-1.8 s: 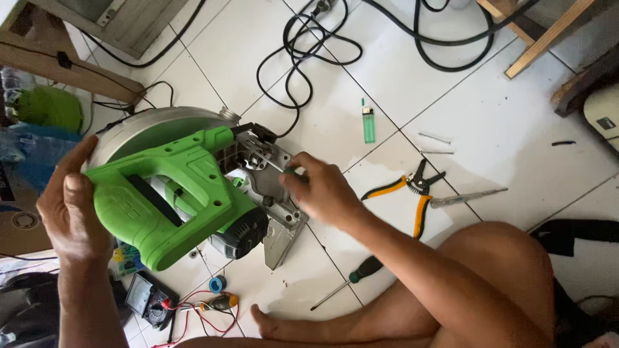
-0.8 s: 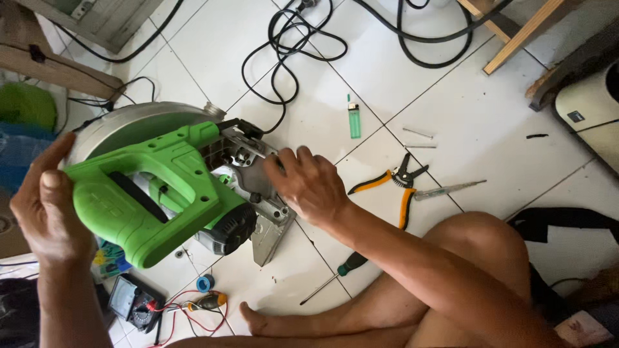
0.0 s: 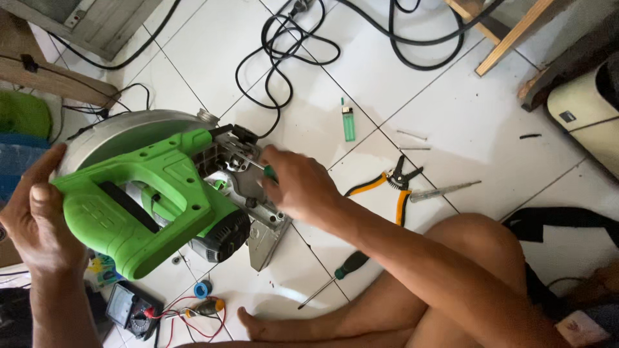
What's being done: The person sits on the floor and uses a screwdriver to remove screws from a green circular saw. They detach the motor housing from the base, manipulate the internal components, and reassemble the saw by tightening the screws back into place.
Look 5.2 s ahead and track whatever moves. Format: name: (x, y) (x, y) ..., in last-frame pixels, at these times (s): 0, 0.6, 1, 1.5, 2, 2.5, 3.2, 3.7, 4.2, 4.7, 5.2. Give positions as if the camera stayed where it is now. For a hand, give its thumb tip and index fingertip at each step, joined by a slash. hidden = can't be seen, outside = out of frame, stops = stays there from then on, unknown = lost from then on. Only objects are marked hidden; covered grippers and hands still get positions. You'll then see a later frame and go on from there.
screwdriver with green and black handle: (268, 172) (268, 167) (268, 173) (268, 168) (265, 173) (268, 177) (321, 182) (325, 194) stops
right hand: (268, 177)/(263, 168) (290, 177)/(261, 164) (261, 177)/(265, 171) (282, 186)/(261, 172) (260, 181)/(261, 172) (263, 184)/(267, 172) (312, 206)/(316, 185) (264, 212)/(275, 188) (263, 228)/(254, 198) (269, 222)/(255, 198) (268, 222)/(254, 198)

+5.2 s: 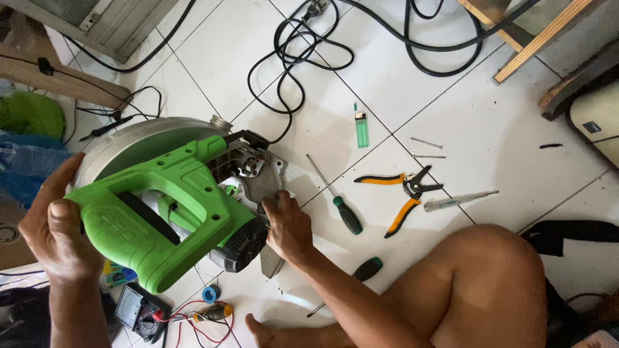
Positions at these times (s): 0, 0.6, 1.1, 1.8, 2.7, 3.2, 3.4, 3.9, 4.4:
right hand: (280, 228)/(267, 203) (252, 174)/(260, 164) (248, 173)/(254, 167) stops

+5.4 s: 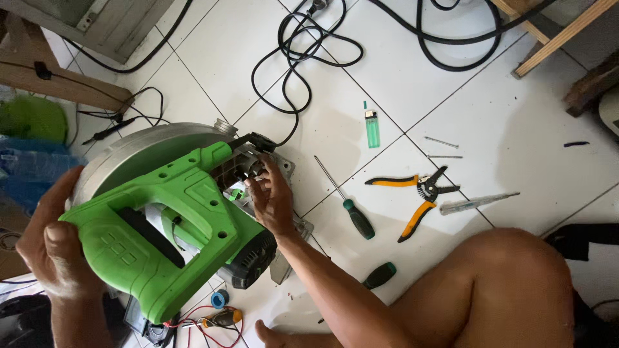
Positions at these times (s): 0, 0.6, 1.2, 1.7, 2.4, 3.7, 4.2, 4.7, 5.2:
green and silver miter saw: (181, 210) (181, 209) (182, 208) (181, 208) (182, 208) (122, 267) (188, 213) (181, 232) (202, 220)
left hand: (55, 229)/(74, 175) (56, 229)/(74, 174) (55, 228)/(77, 173) (57, 227)/(75, 173) (56, 230)/(77, 175) (80, 274)/(102, 258) (190, 227)/(203, 227) (181, 246)/(186, 248) (163, 243)/(186, 234)
right hand: (248, 181)/(262, 157) (249, 181)/(263, 158) (250, 180)/(264, 157) (251, 181)/(264, 161) (256, 179)/(262, 166) (136, 245)/(111, 206) (120, 259)/(102, 204) (145, 242)/(109, 190) (250, 163)/(206, 101)

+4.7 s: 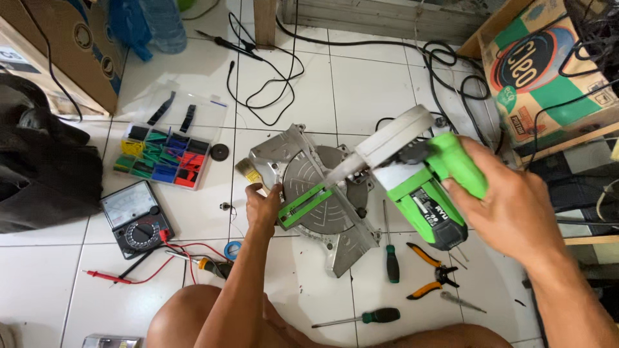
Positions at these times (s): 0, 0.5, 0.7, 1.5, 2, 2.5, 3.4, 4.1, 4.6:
green and silver miter saw: (358, 184) (378, 188) (380, 184) (389, 186) (387, 191) (399, 196) (401, 200) (383, 201) (372, 195)
left hand: (277, 186)/(260, 189) (293, 175)/(291, 181) (304, 178)/(294, 179) (298, 195)/(286, 180) (307, 209)/(299, 206) (327, 233)/(312, 244) (323, 226)/(314, 219) (304, 222)/(290, 207) (294, 222)/(272, 205)
right hand: (450, 184)/(452, 143) (499, 190)/(514, 150) (513, 187)/(533, 151) (526, 224)/(557, 193) (530, 203)/(541, 193) (539, 199)/(539, 199) (514, 215)/(544, 186) (519, 262)/(542, 196) (455, 269)/(450, 269)

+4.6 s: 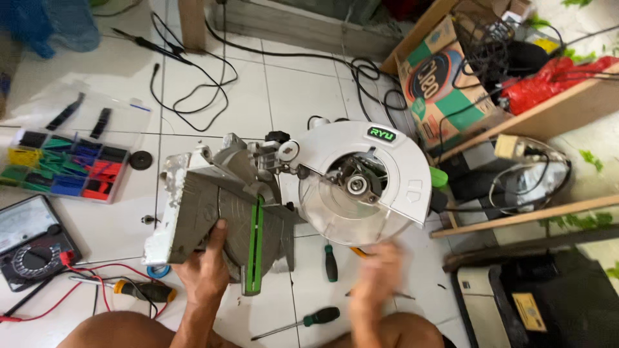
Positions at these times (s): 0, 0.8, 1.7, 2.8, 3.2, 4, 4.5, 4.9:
left hand: (220, 223)/(196, 208) (220, 230)/(195, 215) (214, 233)/(196, 213) (254, 257)/(213, 261) (294, 172)/(284, 173) (339, 240)/(331, 243) (345, 239)/(335, 245) (335, 231)/(326, 238)
right hand: (374, 252)/(372, 254) (317, 220)/(330, 204) (468, 208)/(455, 181) (410, 195)/(416, 188) (412, 196)/(422, 187) (412, 190)/(415, 182) (417, 199)/(417, 182) (411, 192)/(411, 177)

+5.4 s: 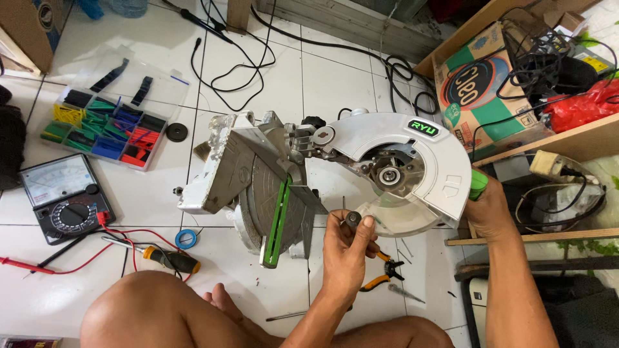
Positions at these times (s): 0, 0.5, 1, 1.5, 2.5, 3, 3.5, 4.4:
green and silver miter saw: (331, 177) (329, 176) (328, 179) (329, 179) (328, 174) (327, 173) (326, 172) (326, 166)
left hand: (367, 219)/(358, 224) (363, 218)/(355, 222) (361, 220)/(353, 223) (355, 216)/(349, 217) (341, 202)/(340, 199) (339, 200)/(339, 197) (338, 199)/(337, 197) (337, 194)/(337, 190)
right hand: (447, 191)/(450, 182) (446, 190)/(451, 179) (445, 193)/(449, 178) (445, 193)/(449, 180) (447, 191)/(451, 178) (446, 189)/(451, 176) (446, 186)/(449, 175) (447, 175)/(452, 176)

